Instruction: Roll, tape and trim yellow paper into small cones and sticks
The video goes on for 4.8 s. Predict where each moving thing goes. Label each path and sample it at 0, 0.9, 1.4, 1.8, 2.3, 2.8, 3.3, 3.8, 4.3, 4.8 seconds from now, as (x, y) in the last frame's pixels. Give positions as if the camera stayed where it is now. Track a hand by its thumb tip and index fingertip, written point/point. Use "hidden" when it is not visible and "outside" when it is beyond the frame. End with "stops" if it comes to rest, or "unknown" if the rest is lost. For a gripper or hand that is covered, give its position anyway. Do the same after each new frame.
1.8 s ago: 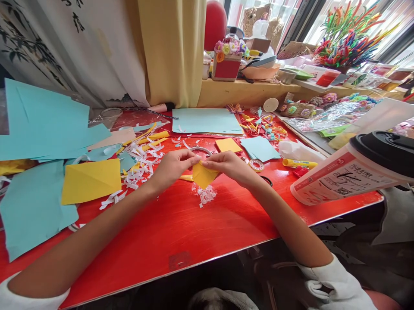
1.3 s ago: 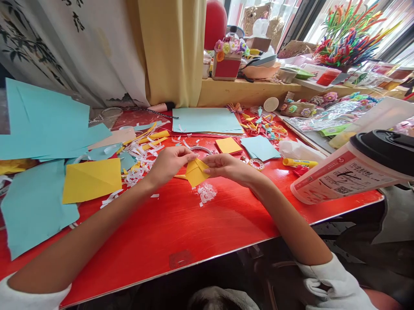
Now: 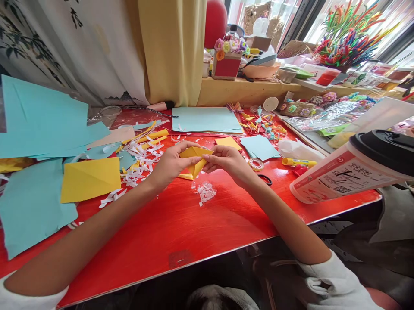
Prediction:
folded yellow paper square: (197, 158) (197, 162) (198, 163) (198, 165) (198, 164) (197, 164) (197, 165) (201, 168) (203, 169) (207, 174)
left hand: (202, 157)/(202, 148) (203, 154)/(204, 151) (204, 154)/(204, 154) (204, 154)/(204, 158) (203, 154)/(202, 157) (202, 155)/(202, 158) (203, 157)/(202, 159) (207, 162)/(205, 165) (212, 169)/(207, 173) (205, 158)/(204, 160)
right hand: (203, 155)/(206, 157) (207, 155)/(209, 155) (206, 153)/(204, 157) (205, 155)/(205, 160) (205, 157)/(203, 158) (205, 158)/(202, 158) (205, 154)/(204, 160) (205, 154)/(205, 157) (204, 156)/(204, 161) (200, 166)/(209, 173)

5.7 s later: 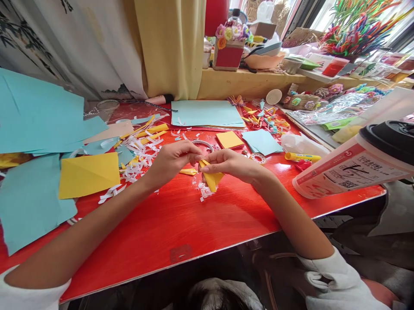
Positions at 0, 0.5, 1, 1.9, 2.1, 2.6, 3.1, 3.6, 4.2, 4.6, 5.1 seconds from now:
folded yellow paper square: (211, 175) (208, 173) (212, 173) (212, 174) (211, 173) (207, 168) (206, 167) (205, 168) (210, 151) (207, 154) (206, 157)
left hand: (202, 156)/(202, 161) (204, 156)/(204, 156) (204, 159)/(204, 158) (200, 157)/(202, 160) (200, 154)/(202, 158) (201, 152)/(200, 157) (203, 151)/(201, 156) (204, 153)/(198, 159) (198, 160)/(206, 156) (191, 159)/(203, 158) (196, 168)/(203, 164)
right hand: (201, 170)/(199, 175) (200, 164)/(197, 171) (203, 164)/(200, 169) (202, 165)/(202, 173) (201, 164)/(201, 171) (201, 160)/(200, 170) (201, 164)/(203, 170) (198, 166)/(202, 172) (206, 156)/(201, 157) (207, 153)/(196, 157) (205, 154)/(199, 158)

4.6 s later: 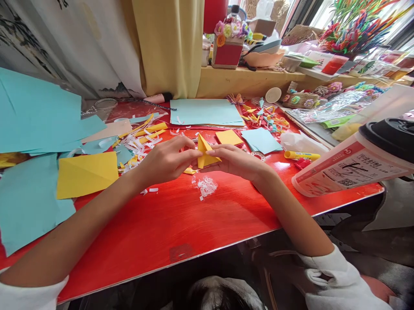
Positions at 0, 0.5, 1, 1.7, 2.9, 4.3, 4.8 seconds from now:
folded yellow paper square: (206, 152) (206, 155) (204, 150) (202, 149) (203, 148) (204, 161) (195, 162)
left hand: (190, 158)/(202, 157) (195, 167)/(202, 163) (199, 159)/(200, 158) (196, 151)/(197, 156) (197, 153)/(196, 156) (202, 161)/(197, 166) (200, 152)/(197, 156)
right hand: (206, 151)/(195, 156) (204, 153)/(198, 157) (204, 161)/(196, 156) (198, 158)/(195, 153) (199, 160)/(197, 160) (202, 150)/(203, 156) (201, 152)/(204, 155)

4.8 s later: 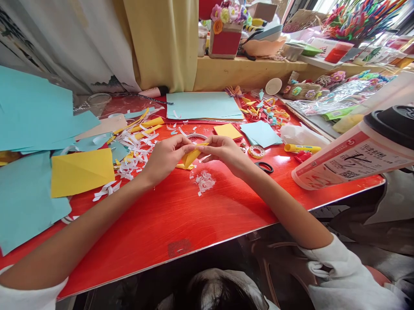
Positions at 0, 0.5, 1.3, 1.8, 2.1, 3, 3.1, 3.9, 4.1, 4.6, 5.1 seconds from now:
folded yellow paper square: (192, 157) (191, 156) (195, 143) (200, 136) (198, 137) (197, 137) (198, 136) (197, 141) (198, 140) (194, 138) (190, 142)
left hand: (196, 147)/(194, 151) (196, 146)/(190, 153) (197, 138)/(193, 148) (193, 134)/(201, 140) (199, 142)/(200, 141) (199, 146)/(203, 138) (199, 146)/(203, 136) (197, 151)/(204, 139) (200, 152)/(203, 139) (199, 149)/(201, 143) (198, 143)/(196, 150)
right hand: (197, 147)/(201, 150) (198, 146)/(203, 154) (205, 149)/(194, 152) (212, 139)/(204, 145) (211, 142)/(201, 146) (202, 146)/(200, 148) (202, 145)/(201, 148) (200, 147)/(201, 150) (200, 147)/(201, 151) (199, 145)/(197, 151) (195, 148)/(196, 151)

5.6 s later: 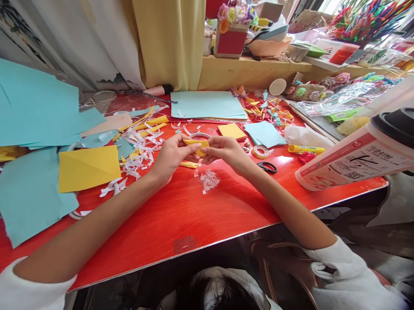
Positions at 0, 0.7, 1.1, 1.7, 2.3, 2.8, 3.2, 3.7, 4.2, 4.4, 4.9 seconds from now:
folded yellow paper square: (198, 146) (206, 147) (205, 145) (204, 151) (202, 153) stops
left hand: (203, 144)/(197, 144) (201, 145)/(207, 136) (200, 146)/(206, 137) (204, 145)/(206, 147) (203, 147)/(202, 152) (200, 143)/(198, 153) (200, 143)/(197, 156) (199, 146)/(197, 155) (199, 144)/(197, 154) (198, 146)/(196, 156) (195, 143)/(196, 152)
right hand: (201, 150)/(203, 150) (209, 147)/(204, 141) (211, 146)/(204, 140) (208, 146)/(208, 148) (202, 148)/(203, 158) (204, 148)/(205, 156) (199, 151)/(202, 159) (201, 152)/(203, 162) (204, 151)/(208, 162) (204, 152)/(209, 163) (203, 150)/(202, 158)

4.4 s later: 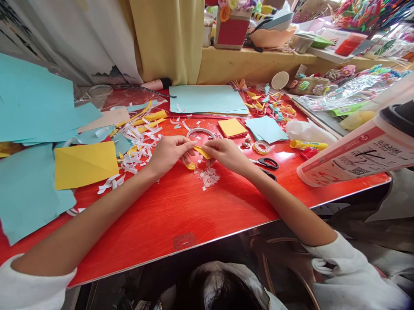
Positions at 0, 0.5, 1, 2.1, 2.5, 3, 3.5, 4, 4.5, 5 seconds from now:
slim rolled yellow paper cone: (190, 164) (183, 158) (181, 162) (185, 155) (184, 155) (184, 157) (184, 154) (181, 161) stops
left hand: (198, 142)/(195, 152) (195, 139)/(196, 148) (195, 139)/(198, 146) (186, 151)/(188, 153) (187, 150)/(187, 151) (188, 152)/(189, 151) (186, 154)/(185, 153) (188, 160)/(190, 154) (189, 160)/(176, 159) (198, 145)/(191, 154)
right hand: (204, 147)/(209, 159) (203, 146)/(201, 153) (202, 150)/(200, 154) (204, 144)/(199, 145) (203, 146)/(197, 148) (201, 148)/(198, 152) (202, 146)/(198, 150) (202, 147)/(198, 150) (200, 149)/(199, 154) (198, 151)/(195, 156)

